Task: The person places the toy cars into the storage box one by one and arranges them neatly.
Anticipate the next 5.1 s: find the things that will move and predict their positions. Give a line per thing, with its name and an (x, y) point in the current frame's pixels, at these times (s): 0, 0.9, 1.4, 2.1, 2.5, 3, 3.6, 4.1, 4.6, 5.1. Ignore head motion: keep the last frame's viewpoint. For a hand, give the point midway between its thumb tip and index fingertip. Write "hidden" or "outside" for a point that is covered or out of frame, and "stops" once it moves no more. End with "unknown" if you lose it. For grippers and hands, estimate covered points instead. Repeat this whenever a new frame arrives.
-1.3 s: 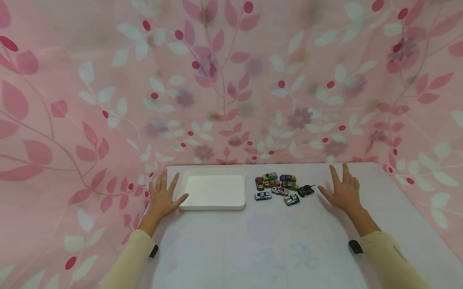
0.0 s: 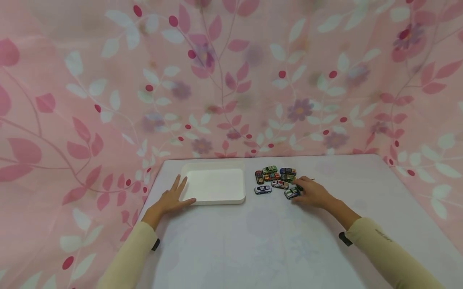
white and green toy car: (292, 193) (291, 192) (275, 176) (234, 172) (212, 180) (200, 187) (193, 188) (191, 189) stops
right hand: (291, 192) (289, 195) (273, 179) (230, 176) (209, 183) (198, 190) (193, 189) stops

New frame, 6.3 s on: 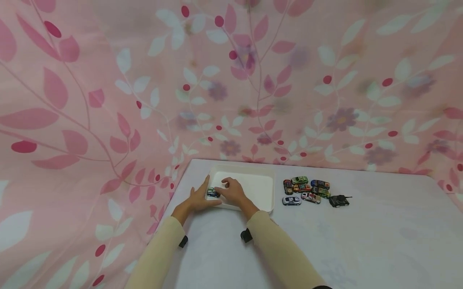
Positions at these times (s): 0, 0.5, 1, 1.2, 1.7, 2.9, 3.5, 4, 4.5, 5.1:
right hand: (216, 187) (229, 174) (258, 168) (267, 169) (278, 173) (302, 173) (303, 173) (300, 179) (299, 181) (298, 183)

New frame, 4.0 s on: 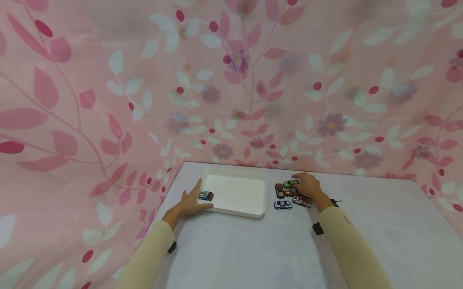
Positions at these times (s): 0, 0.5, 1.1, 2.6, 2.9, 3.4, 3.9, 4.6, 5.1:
bright green toy car: (291, 183) (289, 182) (289, 183) (287, 182) (287, 179) (284, 172) (283, 172) (278, 171) (271, 170)
right hand: (292, 182) (290, 184) (289, 186) (287, 185) (288, 182) (285, 176) (283, 175) (278, 173) (271, 172)

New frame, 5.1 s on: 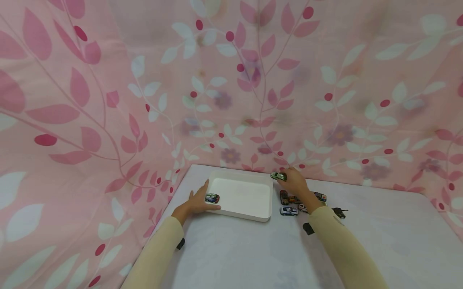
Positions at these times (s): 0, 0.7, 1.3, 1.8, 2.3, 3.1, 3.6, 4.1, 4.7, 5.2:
bright green toy car: (279, 176) (259, 180) (242, 183) (228, 187) (221, 189) (219, 189) stops
right hand: (278, 177) (258, 182) (240, 186) (227, 188) (220, 191) (220, 190) (219, 190) (218, 188) (223, 181) (247, 178)

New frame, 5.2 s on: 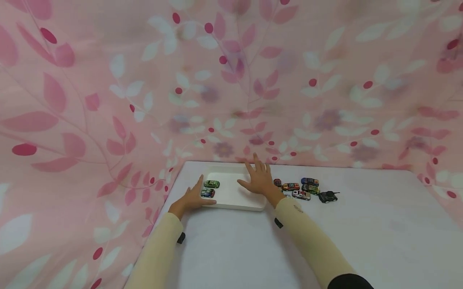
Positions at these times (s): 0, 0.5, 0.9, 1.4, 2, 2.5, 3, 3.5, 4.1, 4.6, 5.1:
dark green and yellow toy car: (311, 189) (311, 189) (311, 189) (311, 189) (311, 189) (311, 189) (311, 189) (311, 189) (311, 185) (306, 177) (286, 168)
right hand: (240, 171) (264, 167) (281, 168) (289, 173) (297, 175) (303, 176) (309, 186) (310, 191) (310, 188) (303, 178) (285, 169)

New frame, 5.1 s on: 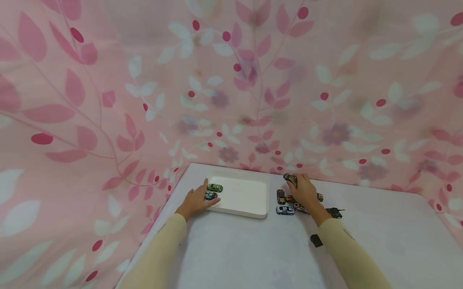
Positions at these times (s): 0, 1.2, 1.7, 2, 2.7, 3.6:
dark green and yellow toy car: (291, 178) (236, 181) (226, 181) (224, 180) (219, 181) (217, 179)
right hand: (289, 179) (233, 183) (226, 184) (224, 182) (221, 181) (221, 177)

